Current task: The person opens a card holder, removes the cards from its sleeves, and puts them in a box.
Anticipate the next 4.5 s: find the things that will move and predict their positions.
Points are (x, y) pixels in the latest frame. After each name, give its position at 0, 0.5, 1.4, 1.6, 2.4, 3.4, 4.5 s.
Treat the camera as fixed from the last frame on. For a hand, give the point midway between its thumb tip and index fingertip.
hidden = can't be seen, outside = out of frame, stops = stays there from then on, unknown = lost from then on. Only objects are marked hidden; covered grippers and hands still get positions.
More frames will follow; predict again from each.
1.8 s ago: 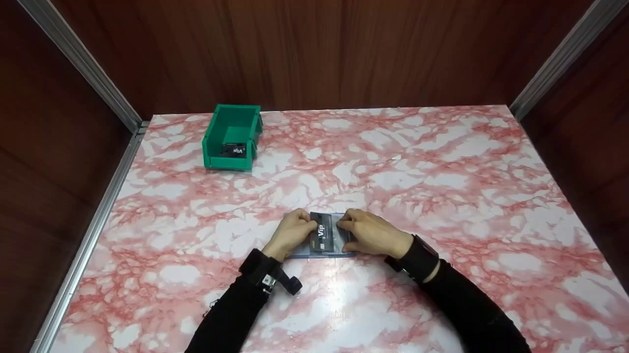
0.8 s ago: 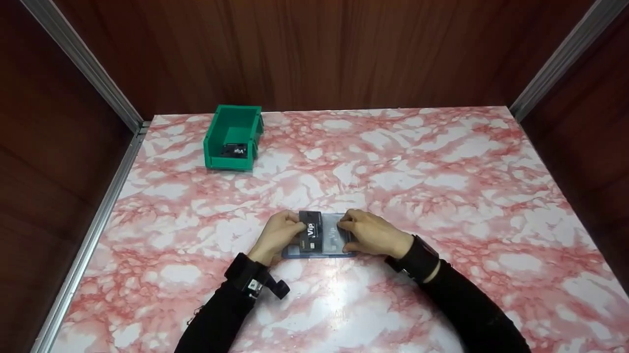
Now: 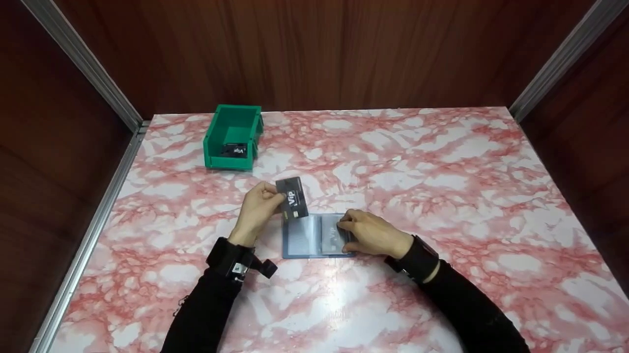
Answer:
black VIP card: (292, 198) (268, 160) (226, 138) (224, 142) (228, 155) (228, 154) (233, 150)
left hand: (286, 192) (261, 154) (222, 137) (218, 140) (223, 153) stops

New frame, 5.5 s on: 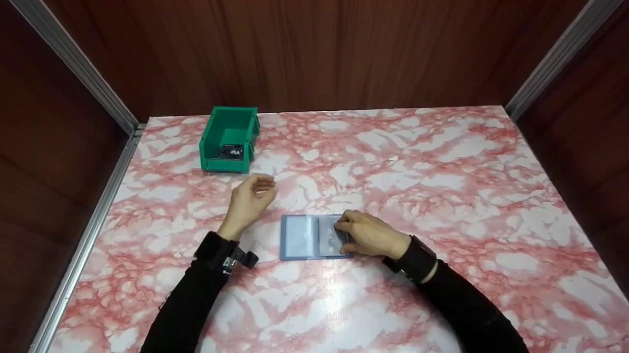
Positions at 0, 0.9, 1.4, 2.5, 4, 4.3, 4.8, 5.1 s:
left hand: (280, 182) (310, 236) (309, 240) (308, 241) (314, 232) (330, 243) stops

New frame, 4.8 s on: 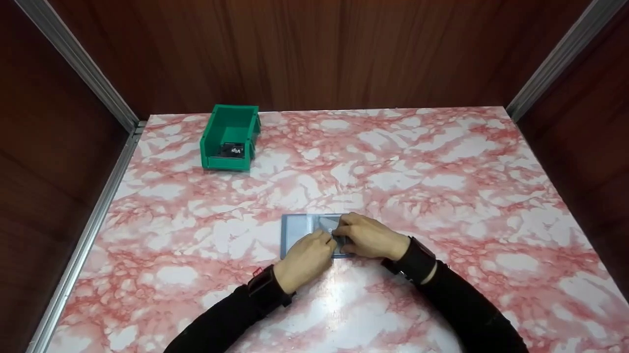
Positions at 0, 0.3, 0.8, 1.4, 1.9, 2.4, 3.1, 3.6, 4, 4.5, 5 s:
left hand: (335, 246) (332, 246) (331, 246) (328, 244) (309, 242) (295, 243) (290, 244) (290, 244) (289, 245) (301, 232) (322, 229)
right hand: (343, 240) (343, 240) (343, 240) (341, 230) (344, 227) (344, 234) stops

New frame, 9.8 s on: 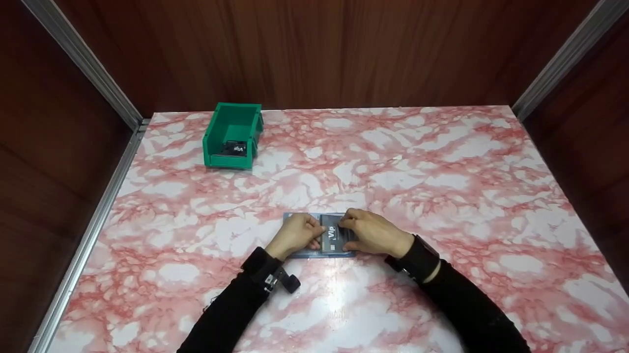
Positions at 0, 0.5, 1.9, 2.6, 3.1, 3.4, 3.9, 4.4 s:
black VIP card: (332, 234) (332, 234) (322, 233) (315, 232) (308, 226) (304, 213) (283, 182) (255, 153)
left hand: (328, 227) (328, 227) (318, 224) (312, 225) (304, 219) (298, 209) (277, 180) (249, 151)

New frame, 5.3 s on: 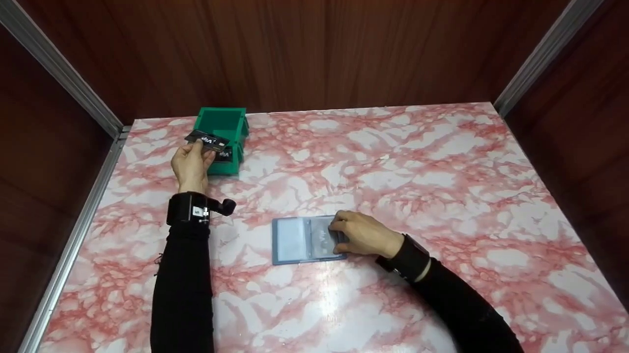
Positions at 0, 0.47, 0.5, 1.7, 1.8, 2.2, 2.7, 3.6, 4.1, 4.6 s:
black VIP card: (207, 141) (212, 150) (212, 150) (222, 147) stops
left hand: (207, 140) (211, 146) (211, 146) (216, 146) (216, 146) (225, 149) (266, 179) (299, 232) (297, 238) (297, 240)

